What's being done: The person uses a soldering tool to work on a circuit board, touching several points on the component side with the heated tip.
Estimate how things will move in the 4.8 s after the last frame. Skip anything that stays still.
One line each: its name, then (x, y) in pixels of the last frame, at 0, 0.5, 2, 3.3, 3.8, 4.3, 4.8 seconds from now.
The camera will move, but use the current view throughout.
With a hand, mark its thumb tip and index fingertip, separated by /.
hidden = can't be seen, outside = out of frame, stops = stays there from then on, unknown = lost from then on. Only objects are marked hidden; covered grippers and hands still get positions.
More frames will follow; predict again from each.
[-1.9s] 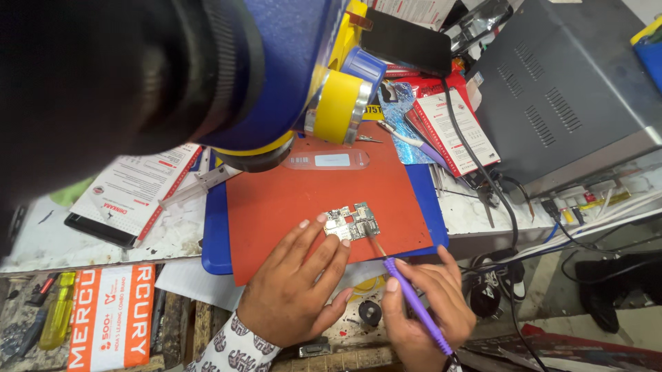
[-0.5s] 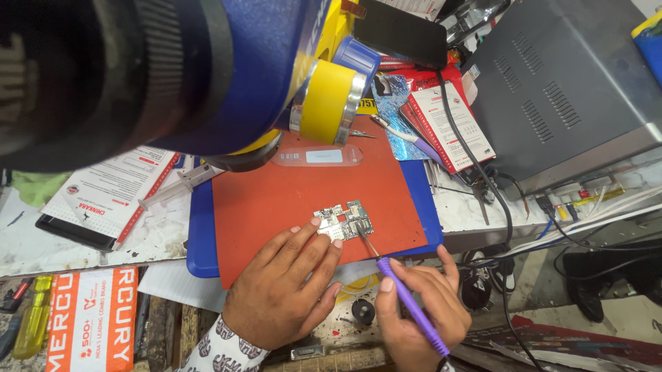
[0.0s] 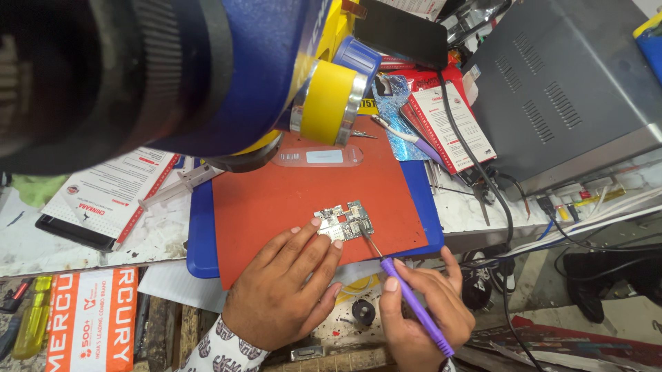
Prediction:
purple-handled soldering tool: (409, 296) (401, 295) (401, 298) (407, 306) (415, 300) (397, 305) (406, 305)
right hand: (391, 277)/(396, 263) (390, 278)/(394, 267) (385, 278)/(390, 268) (394, 286)/(399, 277) (401, 281)/(403, 273) (386, 284)/(389, 275) (392, 286)/(396, 271)

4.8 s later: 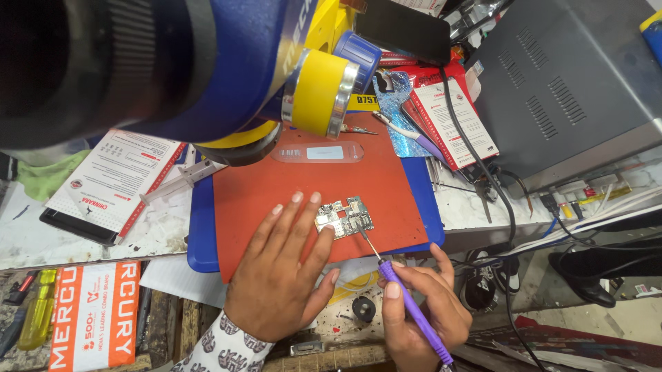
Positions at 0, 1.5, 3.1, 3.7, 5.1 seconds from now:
purple-handled soldering tool: (407, 298) (405, 299) (403, 306) (404, 304) (414, 284)
small circuit board: (343, 218) (331, 239) (331, 240) hidden (332, 245)
left hand: (334, 273)/(329, 228) (346, 272)/(314, 218) (347, 274)/(316, 219) unknown
right hand: (393, 279)/(397, 264) (384, 282)/(386, 267) (381, 284)/(384, 269) (381, 285)/(385, 270) (395, 278)/(393, 265)

